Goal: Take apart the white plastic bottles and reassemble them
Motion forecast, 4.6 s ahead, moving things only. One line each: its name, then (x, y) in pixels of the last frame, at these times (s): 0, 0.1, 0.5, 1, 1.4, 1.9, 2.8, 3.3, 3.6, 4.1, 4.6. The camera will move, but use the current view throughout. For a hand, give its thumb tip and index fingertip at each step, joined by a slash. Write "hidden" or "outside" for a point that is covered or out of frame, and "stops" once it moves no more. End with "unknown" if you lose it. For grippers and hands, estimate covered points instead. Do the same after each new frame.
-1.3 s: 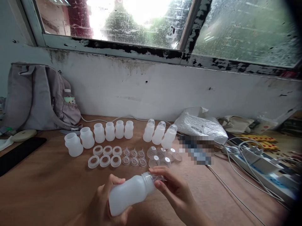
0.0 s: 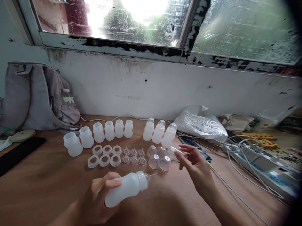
white plastic bottle body: (124, 190) (125, 192) (125, 192) (125, 191) (125, 195) (125, 203) (122, 185) (121, 168) (121, 171) (136, 138) (136, 131)
clear plastic bottle cap: (179, 153) (183, 153) (177, 164) (174, 164) stops
white screw collar with clear teat: (143, 180) (145, 184) (144, 184) (144, 183) (145, 186) (144, 192) (144, 180) (149, 184) (145, 183) stops
left hand: (114, 197)/(122, 184) (115, 199)/(124, 185) (116, 200)/(124, 186) (116, 199)/(124, 185) (119, 203)/(124, 188) (121, 216)/(121, 198) (121, 186)/(117, 182) (120, 175)/(117, 167) (116, 177)/(117, 166) (111, 173)/(115, 164) (112, 173)/(116, 166)
right hand: (177, 152)/(178, 147) (177, 151)/(181, 148) (172, 160)/(174, 159) (175, 151)/(173, 152) (147, 184)/(142, 179) (144, 189)/(139, 190) (151, 178)/(154, 178) (150, 181)/(150, 181) (149, 173)/(146, 161) (143, 134)/(143, 135) (138, 126)/(139, 125)

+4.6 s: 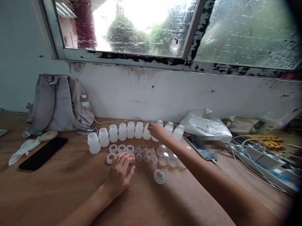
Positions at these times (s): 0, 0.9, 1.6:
white screw collar with clear teat: (159, 176) (156, 176) (152, 176)
left hand: (132, 166)/(136, 160) (138, 175)/(144, 173) (141, 181)/(150, 175)
right hand: (149, 128)/(149, 126) (155, 173)/(156, 173) (158, 175)/(152, 173)

